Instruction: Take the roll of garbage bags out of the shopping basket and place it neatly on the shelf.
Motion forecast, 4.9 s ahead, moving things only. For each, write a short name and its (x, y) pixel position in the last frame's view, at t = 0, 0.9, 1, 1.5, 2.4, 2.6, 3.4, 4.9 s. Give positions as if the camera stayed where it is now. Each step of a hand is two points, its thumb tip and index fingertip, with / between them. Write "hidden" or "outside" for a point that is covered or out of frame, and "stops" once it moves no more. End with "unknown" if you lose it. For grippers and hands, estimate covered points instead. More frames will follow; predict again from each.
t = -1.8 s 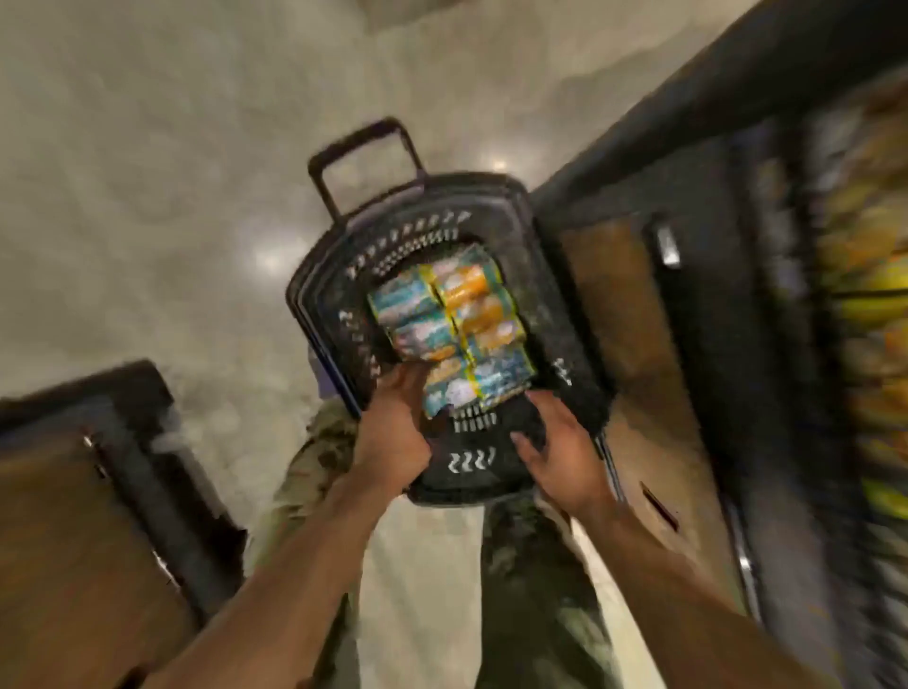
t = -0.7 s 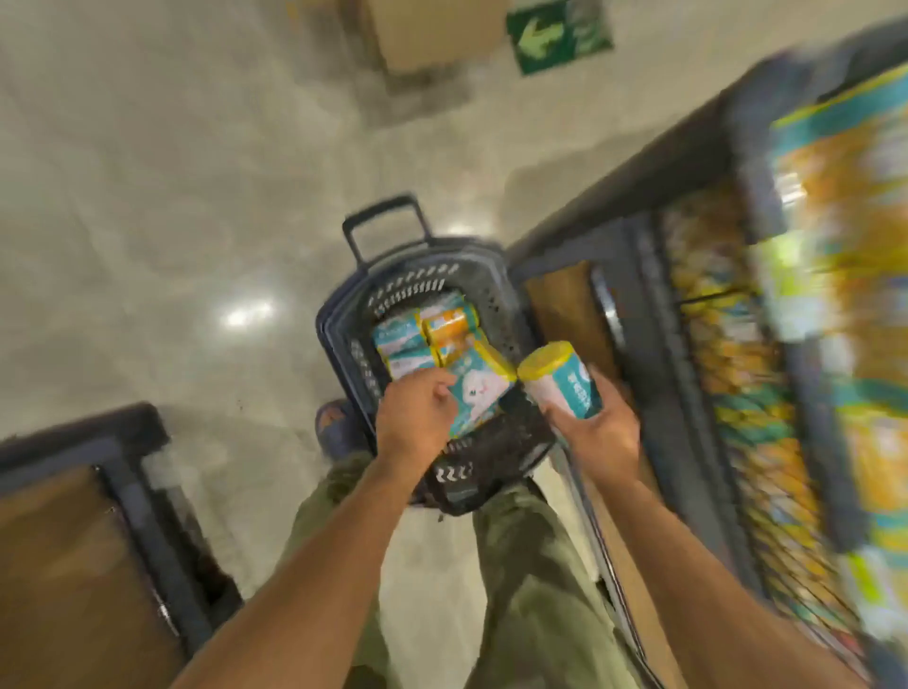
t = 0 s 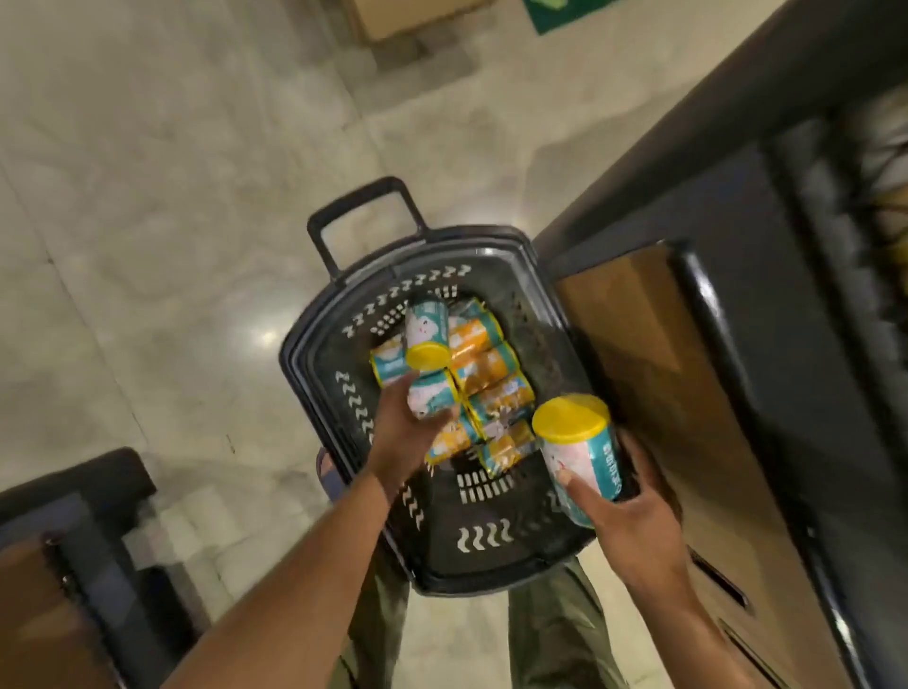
teal garbage bag roll: (427, 335) (382, 449) hidden hidden hidden hidden hidden hidden
teal garbage bag roll: (580, 457) outside hidden hidden hidden hidden hidden hidden
left hand: (447, 416)/(428, 387) outside/(305, 420) unknown

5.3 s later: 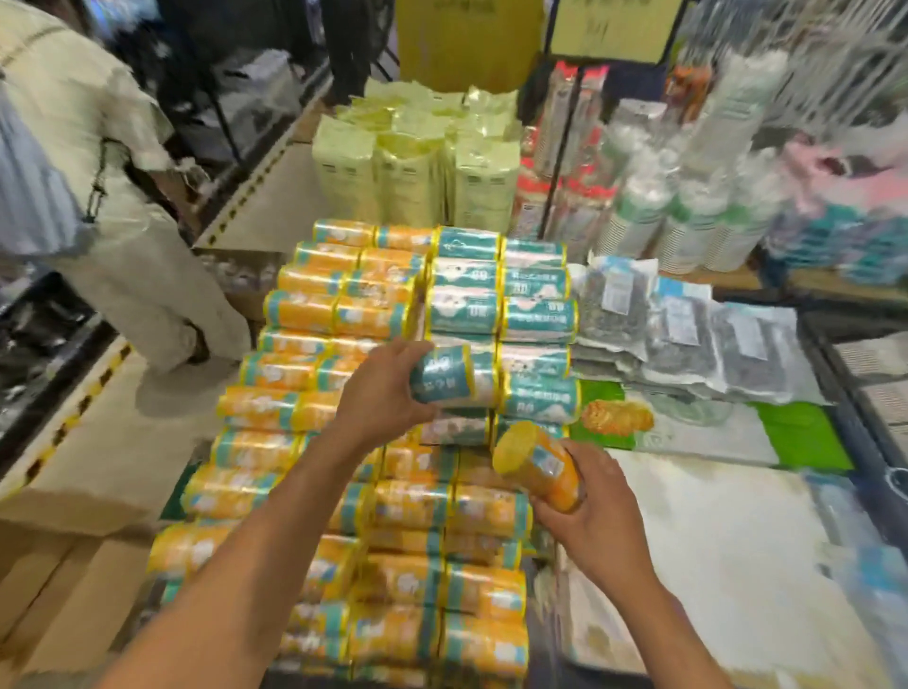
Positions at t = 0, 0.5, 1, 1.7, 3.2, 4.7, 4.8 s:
teal garbage bag roll: (454, 376) (469, 339) (457, 339) stops
orange garbage bag roll: (538, 465) (540, 468) (412, 387) (347, 340) hidden (353, 343) (353, 343)
teal garbage bag roll: hidden hidden hidden hidden outside (561, 341) (557, 350)
orange garbage bag roll: hidden hidden hidden hidden outside (639, 465) (635, 462)
left hand: (436, 410)/(432, 344) (461, 373)/(458, 321) (308, 455)/(293, 421) (252, 475)/(231, 435) outside (563, 374)/(565, 319) (553, 378)/(558, 329)
right hand: (535, 505)/(553, 448) (537, 494)/(550, 441) (389, 411)/(406, 362) (329, 376)/(340, 327) outside (624, 495)/(649, 445) (623, 493)/(644, 442)

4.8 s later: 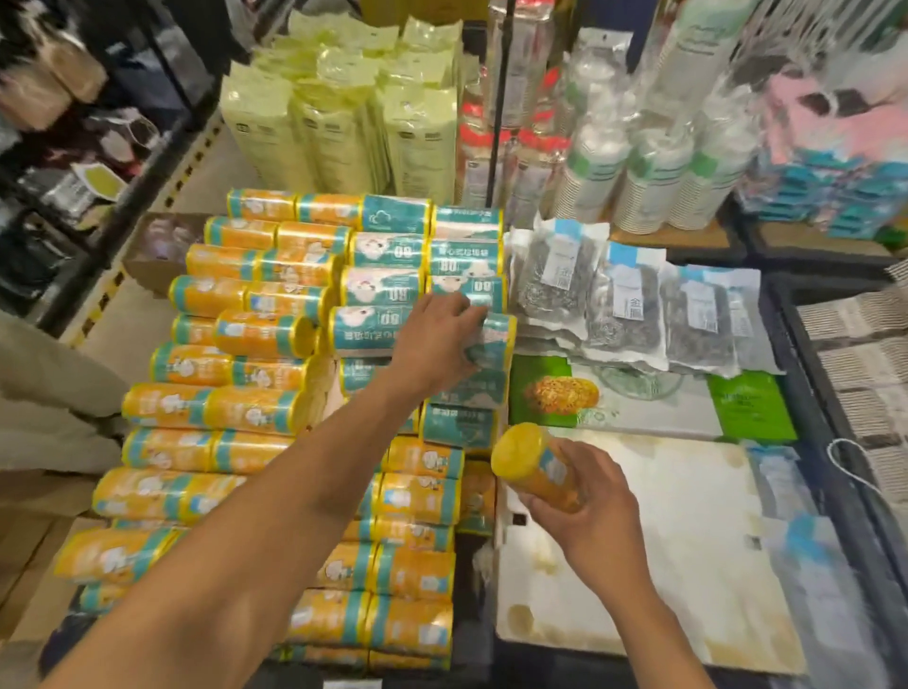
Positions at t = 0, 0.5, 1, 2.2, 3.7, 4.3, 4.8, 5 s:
orange garbage bag roll: (538, 466) (489, 463) (179, 545) (178, 326) hidden hidden hidden (180, 350)
orange garbage bag roll: hidden hidden hidden hidden (343, 673) outside outside (196, 629)
left hand: (472, 369)/(477, 315) (433, 393)/(441, 350) (157, 578)/(145, 507) (155, 336)/(157, 308) outside outside outside outside
right hand: (522, 499)/(547, 444) (475, 499)/(493, 437) (204, 579)/(209, 502) (246, 456)/(247, 403) (351, 678)/(326, 679) outside outside outside/(167, 626)

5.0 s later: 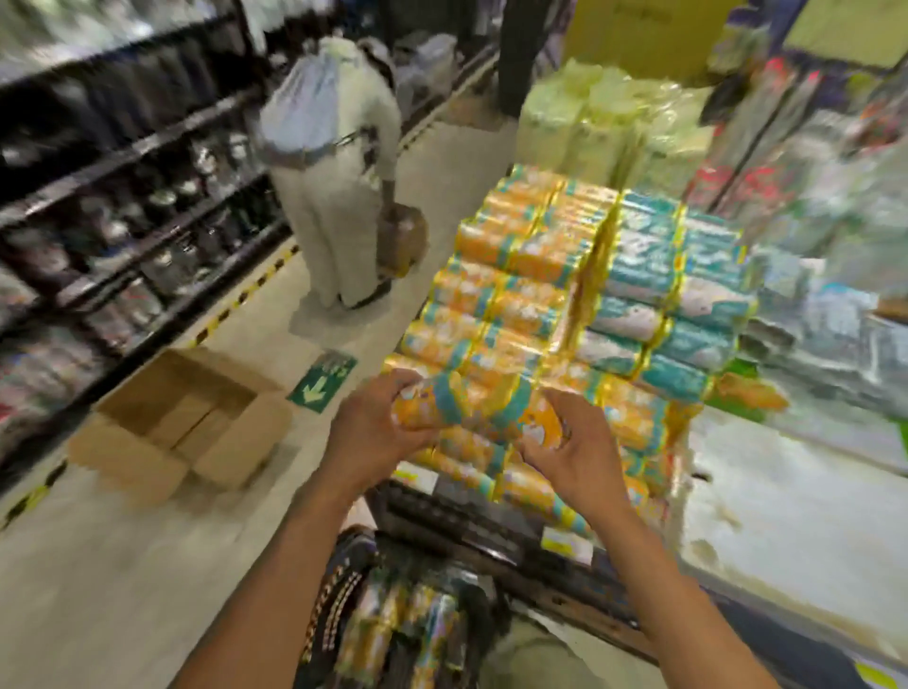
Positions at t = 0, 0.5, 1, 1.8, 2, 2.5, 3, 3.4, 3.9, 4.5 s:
orange garbage bag roll: (431, 402) (487, 267) (463, 294) (463, 294) (463, 294) (463, 294) (463, 294) (463, 294) hidden hidden
orange garbage bag roll: (524, 413) (531, 286) (528, 314) stops
orange garbage bag roll: (400, 656) (400, 656) (400, 656) (400, 656) (410, 658) (408, 654) (315, 642) (366, 419) (466, 298) (467, 300)
orange garbage bag roll: hidden hidden hidden (448, 632) (456, 634) (450, 632) (402, 599) (483, 424) (518, 327) (520, 336)
left hand: (440, 428)/(426, 378) (478, 281)/(485, 250) (406, 379)/(392, 349) (421, 667)/(405, 668) (425, 668)/(406, 663) (426, 666)/(407, 663) (348, 653)/(312, 644) (378, 451)/(359, 398) (443, 315)/(461, 286) (456, 332)/(463, 287)
right hand: (525, 433)/(541, 386) (531, 292)/(544, 267) (506, 359)/(516, 326) (448, 636)/(438, 614) (454, 635)/(449, 607) (440, 642)/(449, 615) (403, 617)/(417, 583) (496, 441)/(523, 427) (527, 342)/(541, 316) (523, 354)/(538, 317)

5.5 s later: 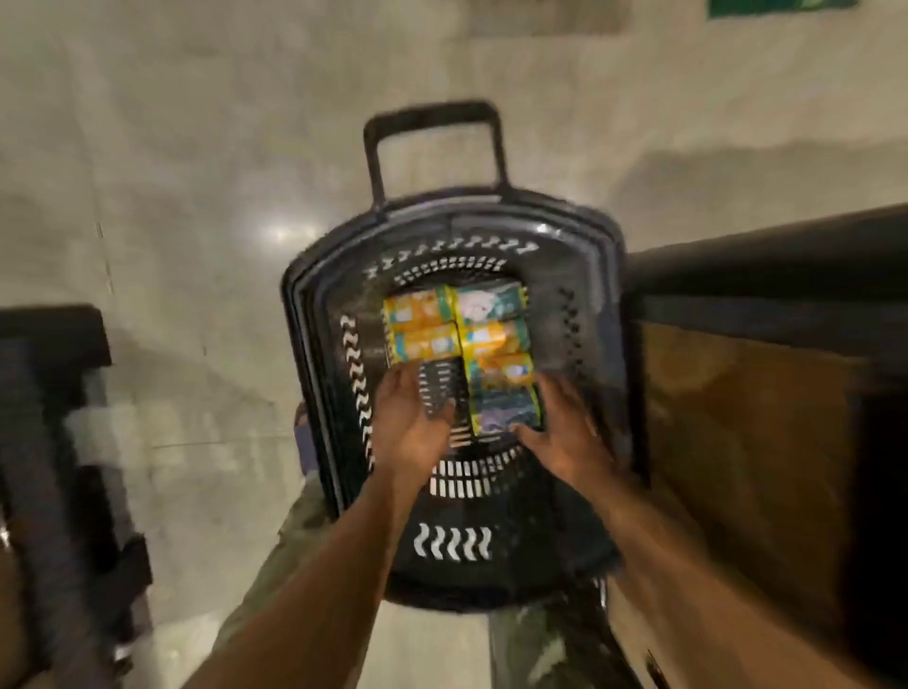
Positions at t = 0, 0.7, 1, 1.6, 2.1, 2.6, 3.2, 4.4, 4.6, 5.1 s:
orange garbage bag roll: (424, 342) (435, 354) (441, 360) hidden hidden hidden hidden hidden hidden hidden
orange garbage bag roll: (501, 372) (491, 380) (486, 384) hidden hidden hidden hidden hidden hidden hidden
orange garbage bag roll: (418, 308) (418, 308) (418, 308) (418, 308) (418, 308) (418, 308) (418, 308) (441, 339) (452, 371) hidden
orange garbage bag roll: (494, 338) (494, 338) (494, 338) (494, 338) (494, 338) (494, 338) (494, 338) (486, 387) (547, 477) hidden

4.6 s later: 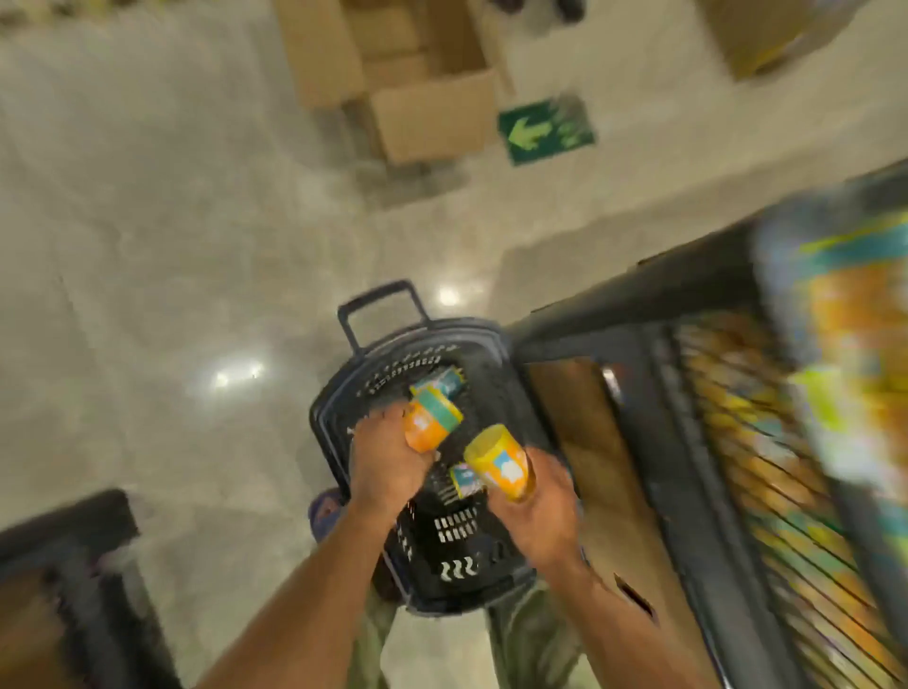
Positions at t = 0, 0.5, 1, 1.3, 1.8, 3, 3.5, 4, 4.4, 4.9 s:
orange garbage bag roll: (430, 419) hidden outside outside hidden hidden hidden hidden hidden hidden
orange garbage bag roll: (499, 462) hidden outside outside hidden hidden hidden hidden hidden hidden
teal garbage bag roll: (440, 384) (440, 384) (440, 384) (440, 384) (440, 384) (430, 395) outside hidden hidden outside
teal garbage bag roll: (465, 480) (465, 480) (465, 480) (465, 480) (465, 480) (473, 466) outside hidden hidden outside

